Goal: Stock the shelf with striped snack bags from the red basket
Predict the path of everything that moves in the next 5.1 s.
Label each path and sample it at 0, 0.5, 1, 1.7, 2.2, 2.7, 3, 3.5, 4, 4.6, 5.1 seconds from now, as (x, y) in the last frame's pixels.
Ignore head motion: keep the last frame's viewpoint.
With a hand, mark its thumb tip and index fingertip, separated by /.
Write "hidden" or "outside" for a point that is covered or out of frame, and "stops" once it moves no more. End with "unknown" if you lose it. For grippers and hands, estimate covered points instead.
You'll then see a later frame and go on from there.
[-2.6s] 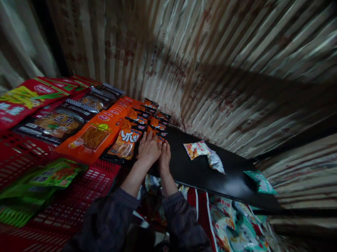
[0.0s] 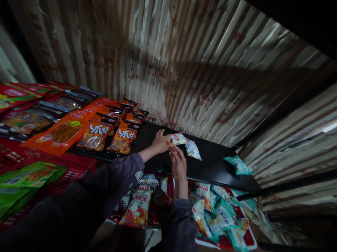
white and orange striped snack bag: (176, 140) (171, 149) (159, 154) (152, 156) (155, 162) (159, 166) (164, 162) (159, 144) (155, 137) (152, 138) (155, 138)
left hand: (170, 143)/(171, 135) (168, 157)/(166, 147) (151, 150)/(147, 144) (150, 136)/(150, 140) (156, 143)/(155, 146) (158, 144)/(156, 148) (159, 149)/(159, 152) (155, 139)/(153, 142) (149, 132)/(148, 136) (146, 131)/(146, 135) (148, 134)/(146, 129)
right hand: (175, 152)/(174, 148) (175, 151)/(177, 147) (162, 155)/(173, 148) (164, 148)/(166, 144) (164, 149)/(165, 150) (168, 149)/(169, 151) (175, 149)/(176, 150) (177, 147)/(172, 147) (152, 150)/(154, 153) (158, 150)/(159, 150) (159, 150)/(163, 150)

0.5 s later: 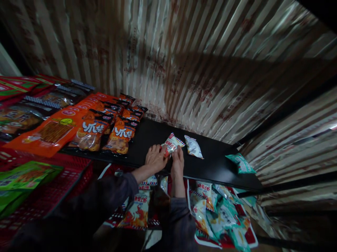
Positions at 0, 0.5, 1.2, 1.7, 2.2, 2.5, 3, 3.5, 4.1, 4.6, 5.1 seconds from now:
white and orange striped snack bag: (171, 146) (159, 152) (152, 154) (155, 161) (159, 165) (164, 161) (159, 141) (154, 134) stops
left hand: (168, 156)/(166, 145) (151, 148)/(146, 141) (149, 134)/(149, 138) (155, 141)/(154, 144) (157, 142)/(156, 146) (160, 148)/(159, 151) (155, 137)/(153, 140) (147, 129)/(147, 134) (145, 128)/(145, 132) (147, 131)/(145, 126) (144, 127)/(148, 129)
right hand: (176, 149)/(178, 145) (162, 153)/(173, 146) (165, 146)/(167, 141) (164, 147)/(166, 148) (169, 148)/(170, 149) (176, 147)/(177, 149) (179, 145)/(173, 144) (152, 149)/(154, 152) (158, 149)/(159, 149) (159, 149)/(163, 149) (153, 154)/(148, 153)

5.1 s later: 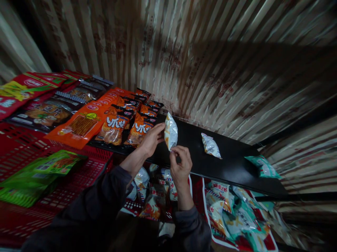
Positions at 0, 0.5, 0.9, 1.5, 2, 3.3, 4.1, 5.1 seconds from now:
white and orange striped snack bag: (171, 132) (165, 136) (165, 136) (165, 134) (167, 137) (166, 140) (167, 143) (171, 137)
left hand: (166, 124)/(168, 126) (164, 121)/(161, 126) (159, 120)/(159, 124) (157, 119)/(157, 123) (157, 119)/(156, 121) (159, 126)/(155, 126) (159, 127)/(156, 127) (154, 128)/(157, 124)
right hand: (174, 152)/(170, 150) (165, 155)/(157, 154) (165, 156)/(158, 156) (163, 151)/(160, 157) (164, 152)/(163, 159) (177, 150)/(178, 155) (179, 155)/(177, 157) (182, 150)/(182, 145)

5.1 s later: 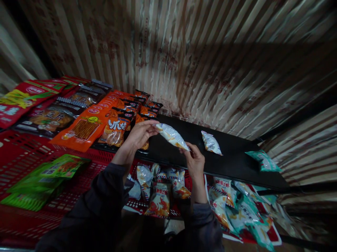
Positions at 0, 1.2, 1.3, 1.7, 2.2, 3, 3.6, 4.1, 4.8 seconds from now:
white and orange striped snack bag: (172, 137) (168, 138) (168, 139) (170, 134) (172, 132) (171, 129) (178, 138) (179, 138) (176, 139)
left hand: (155, 128)/(158, 124) (158, 123)/(156, 125) (158, 122)/(156, 125) (162, 124)/(160, 128) (172, 136)/(167, 129) (167, 130)/(165, 127) (176, 138)/(170, 135) (174, 138)/(169, 138) (172, 142)/(169, 140)
right hand: (183, 149)/(183, 144) (181, 146)/(182, 148) (181, 146)/(181, 148) (181, 146)/(181, 148) (180, 145)/(179, 147) (174, 145)/(175, 144) (182, 143)/(179, 141) stops

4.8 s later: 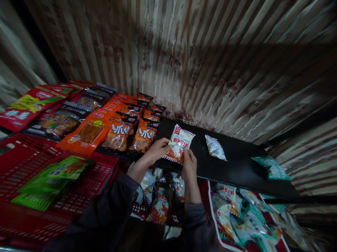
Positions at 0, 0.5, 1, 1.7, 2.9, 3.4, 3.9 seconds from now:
white and orange striped snack bag: (179, 144) (177, 141) (176, 124) (171, 121) stops
left hand: (175, 147)/(172, 145) (170, 142)/(168, 137) (171, 135)/(171, 126) (169, 130)/(167, 124) (171, 132)/(170, 126) (169, 138)/(170, 130) (165, 156)/(170, 156)
right hand: (186, 147)/(181, 148) (181, 149)/(178, 147) (178, 130)/(181, 129) (173, 126)/(174, 124) (173, 126)/(176, 122) (171, 129)/(171, 126) (169, 150)/(166, 148)

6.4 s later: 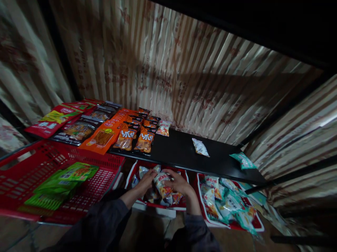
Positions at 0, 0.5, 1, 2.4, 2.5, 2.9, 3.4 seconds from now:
white and orange striped snack bag: (164, 186) (169, 155) (174, 152) (172, 147) stops
left hand: (158, 171)/(158, 170) (168, 145)/(164, 136) (173, 140)/(171, 143) (173, 140)/(170, 139) (175, 143)/(171, 140) (172, 144)/(169, 140) (173, 146)/(170, 140)
right hand: (162, 184)/(161, 173) (174, 158)/(173, 151) (179, 155)/(180, 152) (172, 157)/(173, 158) (172, 157)/(174, 158) (172, 156)/(174, 155) (177, 156)/(178, 155)

